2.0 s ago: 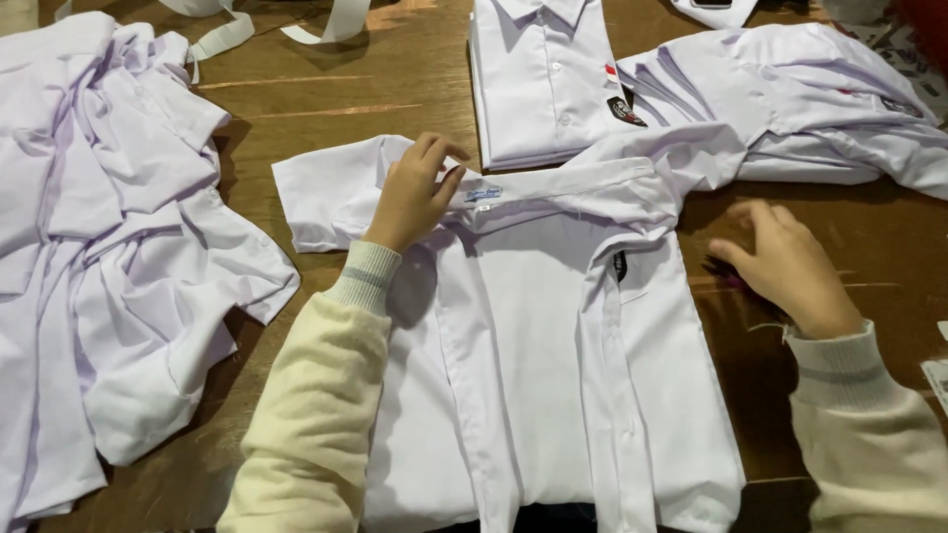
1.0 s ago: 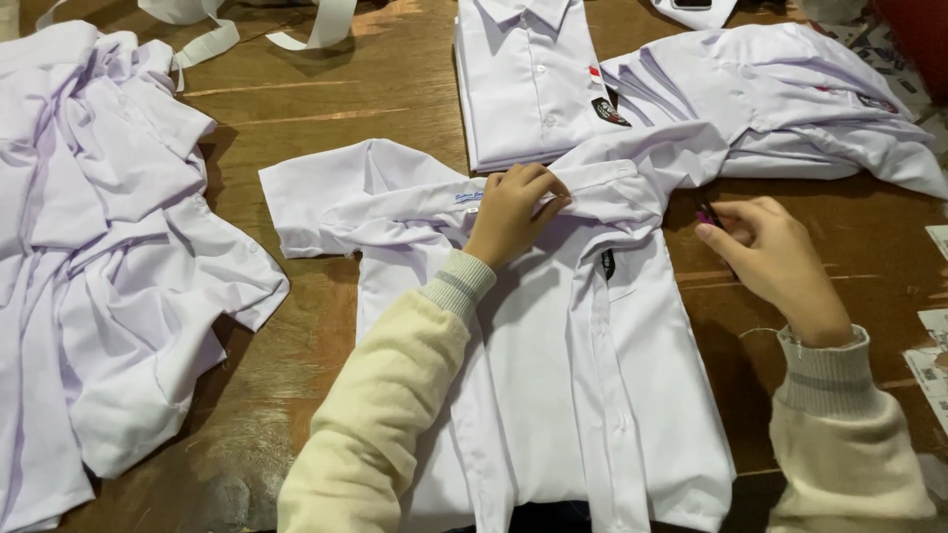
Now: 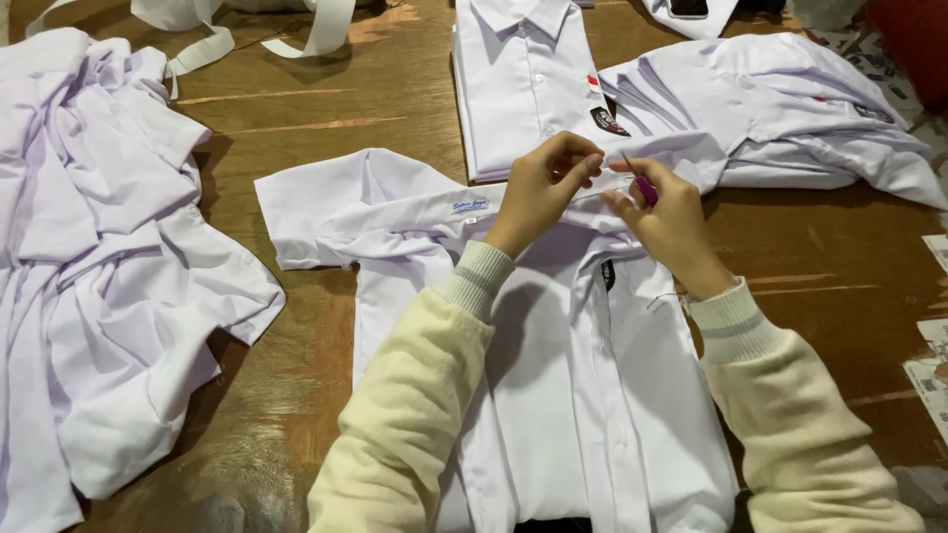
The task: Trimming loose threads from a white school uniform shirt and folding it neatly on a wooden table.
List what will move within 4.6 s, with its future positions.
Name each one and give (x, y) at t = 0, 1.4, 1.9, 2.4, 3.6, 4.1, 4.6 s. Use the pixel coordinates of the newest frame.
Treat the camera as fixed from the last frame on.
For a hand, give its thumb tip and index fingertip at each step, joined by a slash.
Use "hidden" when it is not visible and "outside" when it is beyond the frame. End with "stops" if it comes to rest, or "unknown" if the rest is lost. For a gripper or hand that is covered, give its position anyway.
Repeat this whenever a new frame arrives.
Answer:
purple and black thread snips: (643, 187) (628, 208) (627, 206) (631, 201) (587, 208) stops
left hand: (603, 160)/(600, 155) (607, 169)/(602, 171) (608, 170)/(605, 173) (605, 165)/(602, 168) (579, 140)/(566, 150) stops
right hand: (607, 197)/(615, 169) (612, 214)/(625, 193) (609, 207)/(623, 193) (614, 205)/(629, 190) (576, 216)/(588, 197) (571, 213)/(586, 206) (576, 215)/(589, 212)

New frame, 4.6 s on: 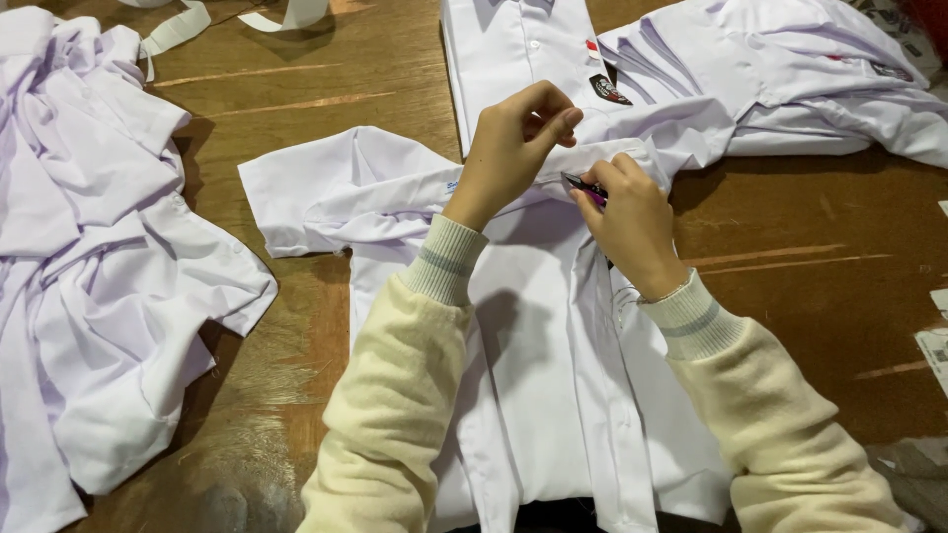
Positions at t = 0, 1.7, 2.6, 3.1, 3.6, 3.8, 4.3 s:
purple and black thread snips: (588, 188) (695, 150) (682, 200) (641, 205) (622, 188) stops
left hand: (581, 115)/(566, 127) outside (522, 171)/(510, 148) (511, 76)/(508, 61) (516, 131)/(538, 118) (584, 201)/(574, 186) (571, 185)/(567, 186)
right hand: (576, 192)/(590, 188) (686, 153)/(690, 152) (639, 206)/(662, 199) (603, 200)/(621, 198) (598, 190)/(602, 185) (599, 187)/(604, 184) (598, 193)/(603, 193)

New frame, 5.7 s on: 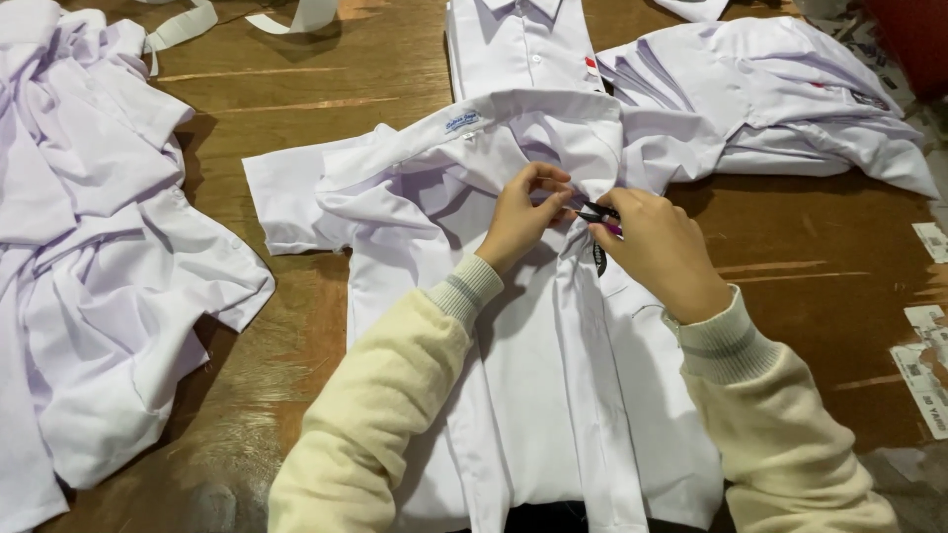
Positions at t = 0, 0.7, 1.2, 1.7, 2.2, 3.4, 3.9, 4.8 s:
purple and black thread snips: (600, 216) (595, 220) (598, 220) (627, 208) (601, 218) stops
right hand: (600, 229)/(601, 206) (596, 228)/(605, 218) (597, 224)/(605, 217) (613, 215)/(627, 199) (591, 228)/(602, 215) stops

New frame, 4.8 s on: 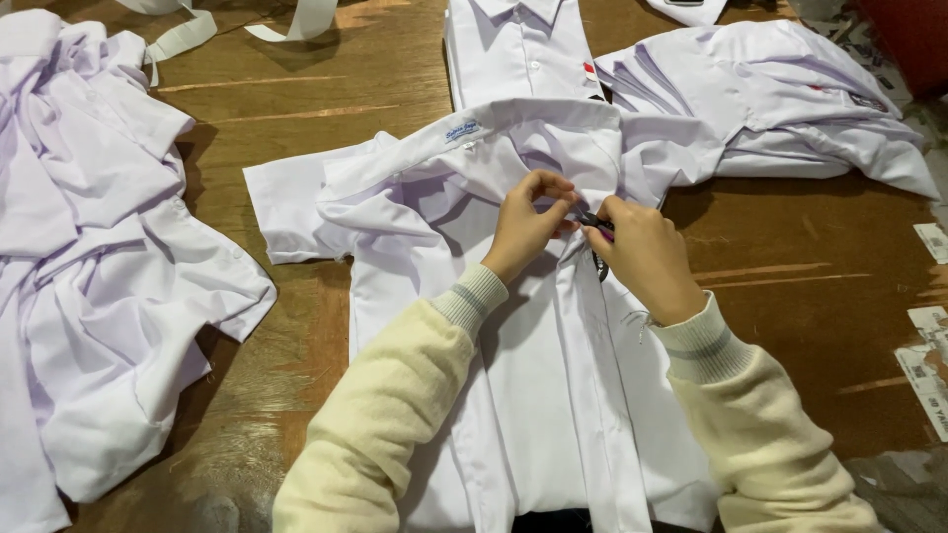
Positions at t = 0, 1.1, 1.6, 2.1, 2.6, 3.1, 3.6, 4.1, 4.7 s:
purple and black thread snips: (597, 225) (642, 198) (625, 167) (638, 169) (601, 200) (596, 197) (594, 199) (605, 189) (635, 189)
left hand: (566, 203)/(572, 188) (553, 196)/(563, 189) (559, 203)/(559, 202) (571, 197)/(573, 200) (571, 195)/(571, 197) (573, 196)/(575, 196) (576, 198)/(576, 196) (562, 189)/(564, 189) (369, 474)/(323, 486)
right hand: (593, 232)/(603, 225) (629, 200)/(641, 191) (590, 195)/(624, 162) (617, 184)/(634, 157) (595, 213)/(597, 194) (595, 206)/(595, 193) (591, 207)/(589, 194) (593, 201)/(599, 179) (616, 192)/(633, 187)

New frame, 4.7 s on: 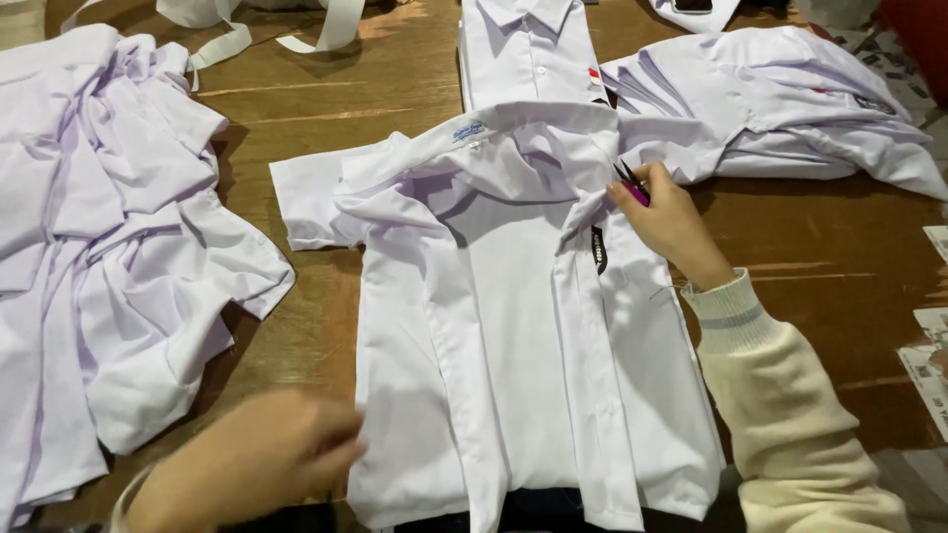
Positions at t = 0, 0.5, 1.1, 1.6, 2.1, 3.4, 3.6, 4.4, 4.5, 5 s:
purple and black thread snips: (633, 184) (634, 236) (607, 341) (706, 369) (756, 362) (748, 372) (751, 358) (660, 193) (659, 186) (666, 220)
left hand: (371, 438)/(329, 447) outside (456, 231)/(456, 216) (508, 152)/(550, 126) (500, 146)/(534, 132) (558, 167)/(560, 174) (551, 171)/(555, 178) (532, 154)/(533, 155) (527, 153)/(530, 155) (434, 484)/(403, 484)
right hand: (613, 185)/(632, 182) (605, 251)/(633, 236) (590, 374)/(614, 343) (682, 366)/(692, 359) (731, 359)/(752, 355) (715, 366)/(736, 364) (720, 359)/(744, 351) (644, 194)/(637, 171) (639, 189)/(637, 168) (644, 224)/(642, 211)

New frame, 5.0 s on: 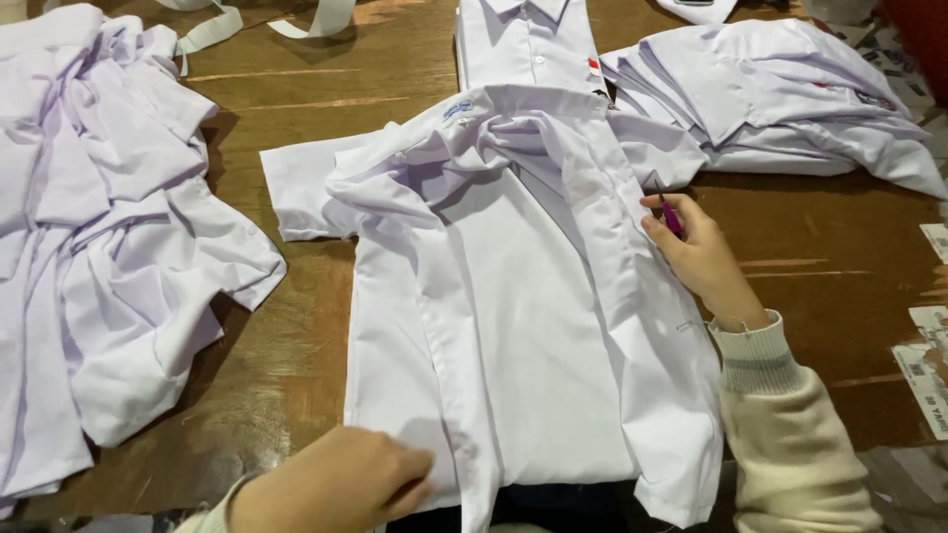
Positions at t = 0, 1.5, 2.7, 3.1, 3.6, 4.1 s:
purple and black thread snips: (668, 215) (689, 229) (708, 210) (680, 221) (589, 259) (718, 237)
left hand: (428, 479)/(396, 478) (434, 222)/(390, 222) (363, 233)/(361, 175) (466, 291)/(474, 236) (539, 204)/(534, 193) (546, 210)/(537, 164)
right hand: (645, 218)/(643, 205) (650, 231)/(663, 222) (678, 213)/(671, 206) (647, 223)/(651, 202) (582, 263)/(569, 270) (711, 247)/(729, 233)

